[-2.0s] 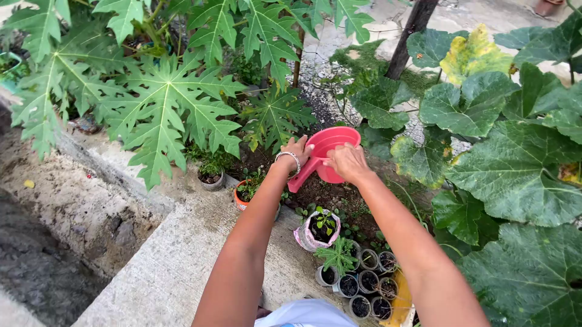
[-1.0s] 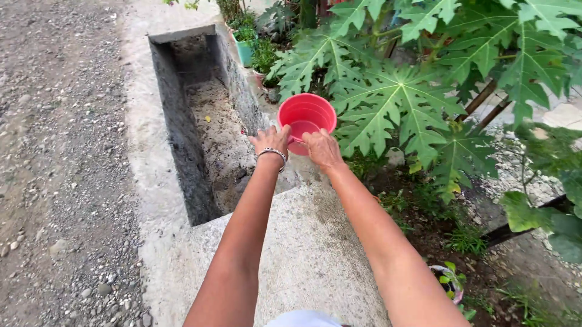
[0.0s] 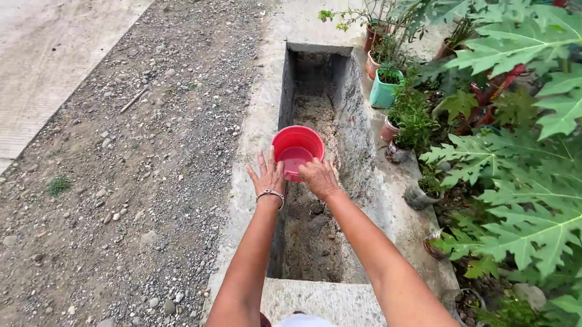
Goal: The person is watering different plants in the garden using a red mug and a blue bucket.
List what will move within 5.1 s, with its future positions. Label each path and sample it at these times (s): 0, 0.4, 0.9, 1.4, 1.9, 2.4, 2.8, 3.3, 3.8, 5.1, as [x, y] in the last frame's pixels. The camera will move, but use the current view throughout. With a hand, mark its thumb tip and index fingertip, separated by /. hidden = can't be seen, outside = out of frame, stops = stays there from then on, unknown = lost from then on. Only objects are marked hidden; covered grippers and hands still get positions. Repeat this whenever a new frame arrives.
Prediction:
red plastic mug with long handle: [297, 152] [243, 110] [218, 54] [225, 17] outside outside outside outside outside outside
left hand: [284, 172]/[281, 165] [232, 124]/[230, 119] [214, 78]/[208, 67] [216, 35]/[215, 27] outside outside outside outside outside outside
right hand: [303, 173]/[302, 171] [249, 121]/[249, 122] [223, 69]/[225, 69] [227, 31]/[227, 29] outside outside outside outside outside outside

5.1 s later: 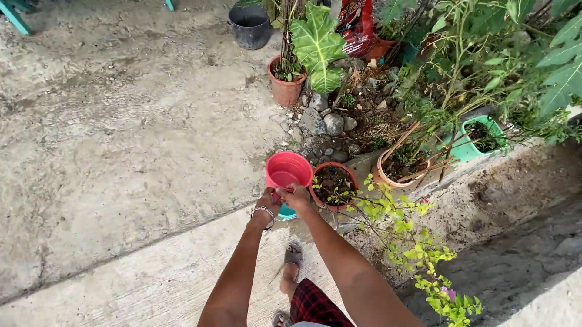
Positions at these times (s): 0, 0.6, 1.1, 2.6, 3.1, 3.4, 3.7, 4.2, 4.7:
red plastic mug with long handle: [288, 174] [266, 156] [267, 162] [271, 173] [273, 175] [273, 175] [272, 174] [245, 175] [262, 168]
blue bucket with green label: [286, 212] [286, 212] [296, 206] [289, 142] [283, 137] [278, 137] [276, 136] [300, 190] [300, 205]
left hand: [282, 197]/[275, 188] [278, 174]/[273, 174] [267, 170]/[265, 177] [270, 180]/[269, 188] [270, 183]/[268, 190] [271, 184]/[269, 190] [270, 183]/[268, 190] [245, 181]/[248, 190] [258, 175]/[259, 183]
right hand: [276, 188]/[282, 189] [297, 175]/[294, 176] [302, 207]/[310, 211] [295, 148]/[290, 133] [287, 149]/[277, 137] [283, 152]/[269, 142] [281, 153]/[266, 143] [314, 178]/[320, 174] [305, 183]/[307, 175]

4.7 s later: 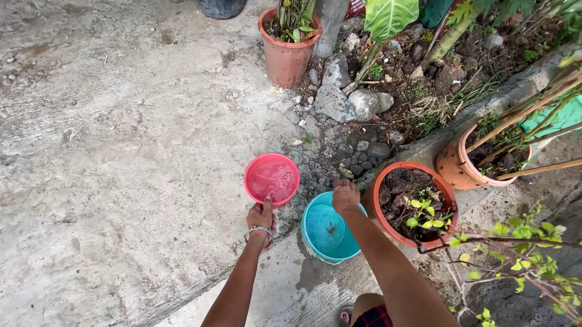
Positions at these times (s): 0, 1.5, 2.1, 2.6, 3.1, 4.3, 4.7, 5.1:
red plastic mug with long handle: [272, 181] outside outside outside outside outside outside outside
blue bucket with green label: [331, 227] outside stops
left hand: [268, 194]/[272, 207] outside/[219, 26] outside outside outside outside outside outside
right hand: [337, 193]/[337, 180] [253, 10]/[249, 12] outside outside outside outside outside outside

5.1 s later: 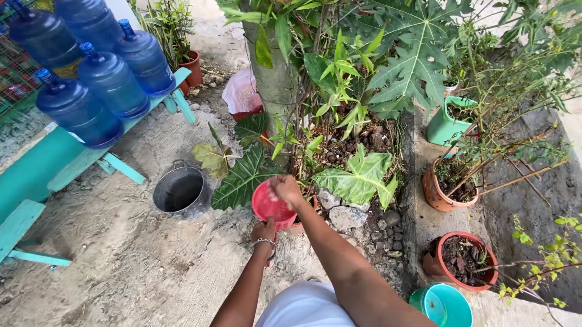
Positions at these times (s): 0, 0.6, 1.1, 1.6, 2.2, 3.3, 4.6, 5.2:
red plastic mug with long handle: [275, 203] [286, 209] [293, 213] [293, 216] [300, 169] [309, 196] [348, 172] [336, 163]
left hand: [271, 214]/[276, 229] [280, 220]/[286, 234] [283, 227]/[287, 241] [287, 226]/[290, 241] [290, 181]/[294, 195] [298, 211]/[302, 229] [340, 181]/[343, 195] [331, 173]/[336, 185]
right hand: [272, 178]/[267, 183] [289, 165]/[279, 163] [292, 200]/[293, 202] [292, 157]/[279, 154] [307, 162]/[303, 161] [311, 190]/[304, 191] [344, 177]/[340, 178] [331, 146]/[322, 148]

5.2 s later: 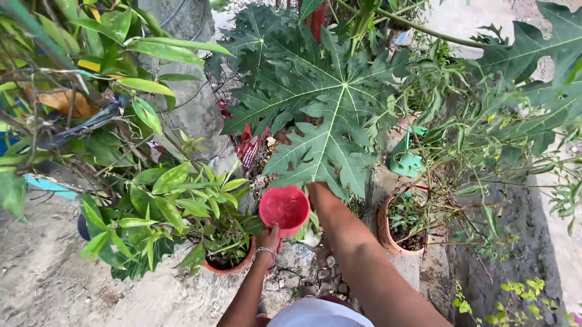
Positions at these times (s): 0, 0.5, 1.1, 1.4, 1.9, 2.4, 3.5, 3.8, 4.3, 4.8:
red plastic mug with long handle: [284, 210] [284, 194] [270, 186] [279, 183] [288, 196] [295, 200] [331, 210] [326, 204] [280, 221] [269, 212]
left hand: [276, 221]/[279, 235] [277, 206]/[283, 218] [264, 198]/[270, 213] [272, 198]/[276, 210] [279, 209]/[284, 222] [286, 210]/[289, 224] [317, 213]/[318, 226] [312, 216]/[314, 229] [273, 229]/[279, 242] [249, 224]/[258, 242]
right hand: [291, 179]/[282, 180] [282, 181]/[274, 186] [278, 83]/[274, 87] [279, 150]/[279, 153] [307, 154]/[301, 156] [309, 180]/[302, 180] [344, 167]/[337, 166] [319, 198]/[313, 199] [247, 207]/[229, 202] [284, 238]/[290, 227]

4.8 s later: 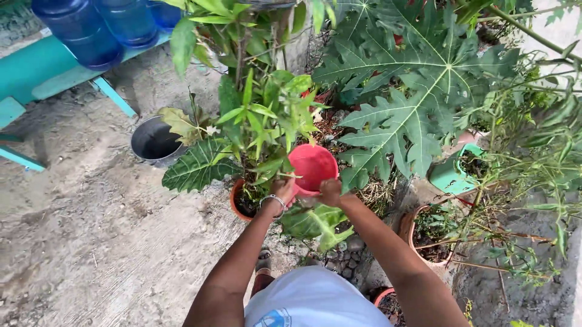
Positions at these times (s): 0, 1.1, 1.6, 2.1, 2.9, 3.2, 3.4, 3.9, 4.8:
red plastic mug with long handle: [311, 169] [280, 174] [302, 204] [322, 231] [273, 263] [265, 243] [277, 203] [290, 172] [166, 173]
left hand: [292, 172]/[295, 191] [256, 159]/[253, 160] [251, 185]/[259, 156] [245, 198]/[247, 176] [227, 210]/[226, 207] [257, 192]/[255, 194] [269, 164]/[272, 166] [275, 138]/[281, 138] [148, 194]/[158, 173]
right hand: [316, 199]/[324, 190] [287, 208]/[292, 200] [308, 235]/[314, 229] [316, 266]/[327, 263] [275, 294]/[283, 280] [273, 268]/[277, 257] [287, 228]/[289, 219] [292, 195]/[303, 185] [162, 197]/[169, 191]

